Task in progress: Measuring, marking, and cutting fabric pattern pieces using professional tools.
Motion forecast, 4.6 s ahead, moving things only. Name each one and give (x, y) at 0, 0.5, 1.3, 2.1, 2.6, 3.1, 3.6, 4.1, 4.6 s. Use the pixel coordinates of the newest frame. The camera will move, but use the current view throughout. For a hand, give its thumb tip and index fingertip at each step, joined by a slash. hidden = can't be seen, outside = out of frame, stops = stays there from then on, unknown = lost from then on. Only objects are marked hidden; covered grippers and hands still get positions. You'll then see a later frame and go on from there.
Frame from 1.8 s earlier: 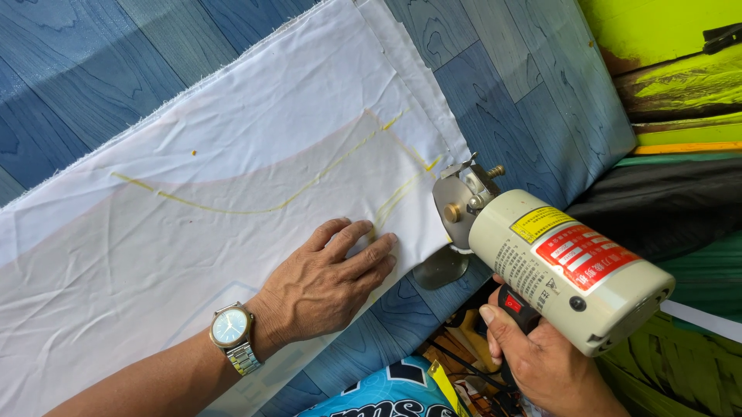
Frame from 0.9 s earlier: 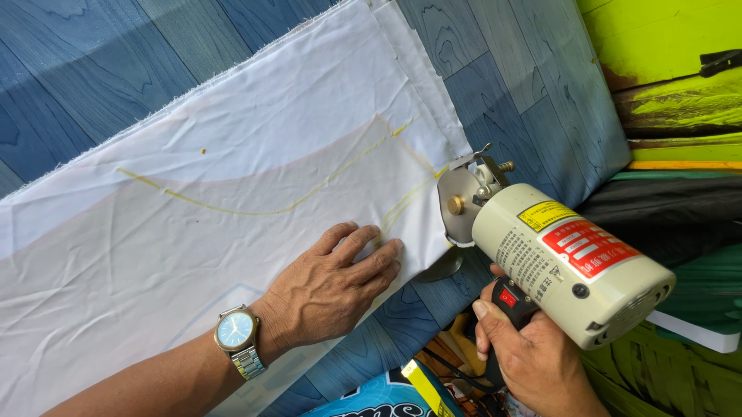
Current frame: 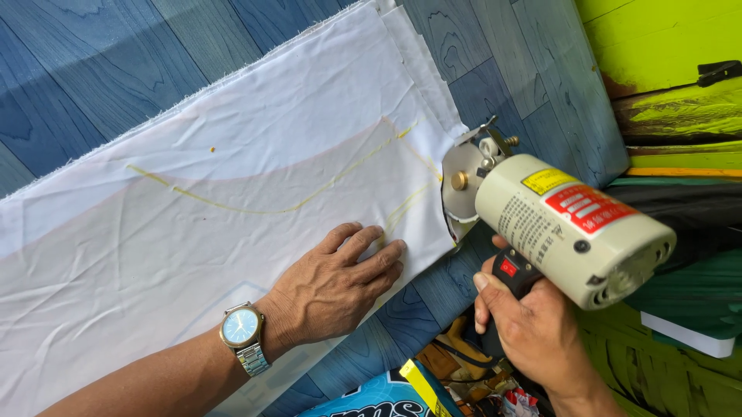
cream electric rotary fabric cutter: (554, 224) (574, 215) (578, 220) (578, 215) (576, 212) (576, 205) (565, 186) (561, 178) (535, 144)
right hand: (480, 275)/(489, 246) (521, 270)/(524, 256) (536, 274)/(541, 271) (535, 271)/(540, 271) (531, 268)/(540, 275) (532, 259)/(536, 263) (521, 243)/(526, 243) (517, 236)/(524, 240) (498, 211)/(518, 234)

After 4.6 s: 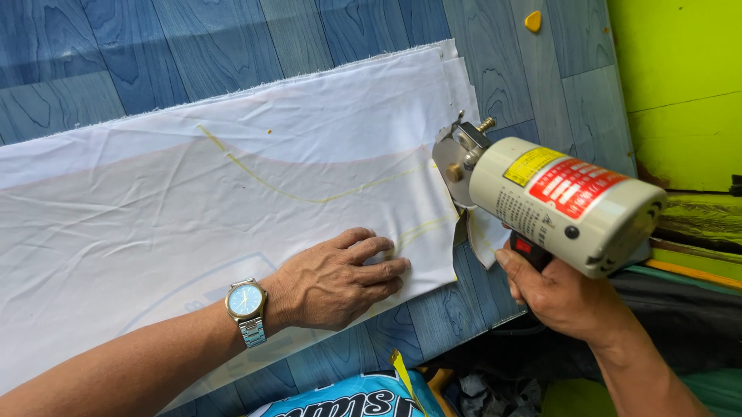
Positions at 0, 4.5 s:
cream electric rotary fabric cutter: (548, 200) (601, 268)
left hand: (382, 294)/(395, 283) (427, 150)/(441, 133)
right hand: (499, 254)/(514, 282) (584, 301)/(624, 260)

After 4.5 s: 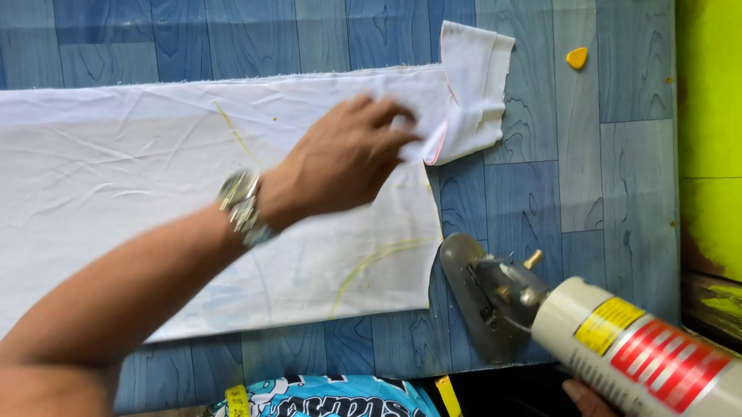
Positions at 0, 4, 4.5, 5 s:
left hand: (406, 159)/(422, 144) (382, 310)/(390, 291) stops

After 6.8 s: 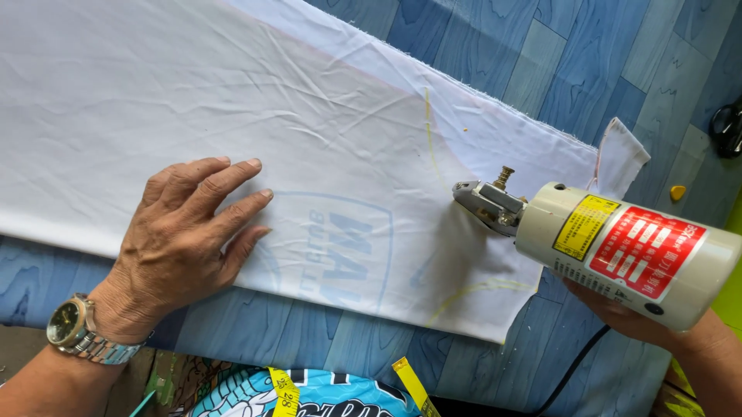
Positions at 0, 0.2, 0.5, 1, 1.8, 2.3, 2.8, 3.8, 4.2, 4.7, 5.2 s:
cream electric rotary fabric cutter: (594, 237) (590, 239) (572, 250) (562, 252) (558, 251) (554, 245) (553, 232) (553, 176) (540, 35) outside outside
white fabric offcut: (609, 162) (609, 162) (609, 162) (609, 162) (609, 162) (609, 162) (609, 162) (609, 162) (609, 162) (609, 162) (556, 182)
left hand: (267, 222)/(264, 198) (268, 233)/(263, 198) (258, 242)/(256, 203) (256, 237)/(258, 199) (260, 232)/(263, 194) (261, 232)/(264, 194) (256, 229)/(262, 192) (246, 225)/(257, 196) (240, 234)/(251, 202) (368, 302)/(393, 267) (537, 232)/(563, 216)
right hand: (705, 251)/(671, 242) (626, 251)/(592, 240) (542, 301)/(540, 272) (513, 291)/(533, 313) (501, 288)/(519, 312) (490, 278)/(499, 306) (481, 263)/(490, 305) (470, 217)/(479, 220) (456, 114)/(478, 114) (499, 82)/(511, 82) (524, 77)/(531, 72)

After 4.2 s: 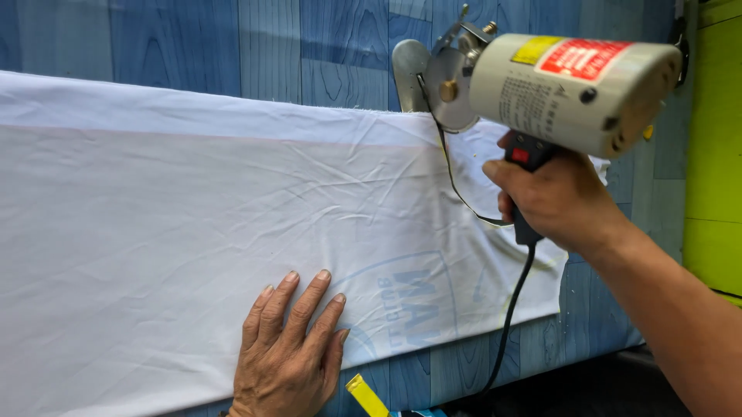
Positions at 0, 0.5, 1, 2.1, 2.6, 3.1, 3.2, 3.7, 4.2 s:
cream electric rotary fabric cutter: (543, 87) (535, 48) (529, 39) (542, 92) (525, 110) (509, 129) (521, 128) (545, 136) (536, 137)
white fabric offcut: (478, 168) (478, 168) (541, 150) (603, 186) stops
left hand: (344, 328)/(342, 298) (474, 343)/(482, 307) (553, 208)/(569, 187) (367, 366)/(354, 338) (406, 141)/(416, 88) (394, 147)/(400, 126) (398, 143)/(415, 117) (408, 145)/(409, 130) (413, 134)/(419, 132)
right hand: (488, 164)/(506, 158) (517, 129)/(525, 125) (532, 114)/(534, 107) (580, 117)/(554, 140) unknown

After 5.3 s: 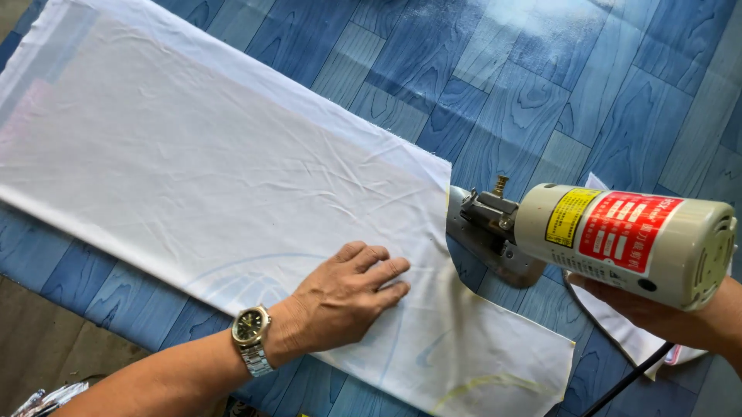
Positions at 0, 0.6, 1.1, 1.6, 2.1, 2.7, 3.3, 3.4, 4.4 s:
cream electric rotary fabric cutter: hidden (599, 223) (591, 216) (599, 218) (594, 208) (596, 212) (594, 209) (589, 207) (562, 183)
left hand: (383, 288)/(403, 281) (390, 317)/(411, 312) (387, 321)/(408, 315) stops

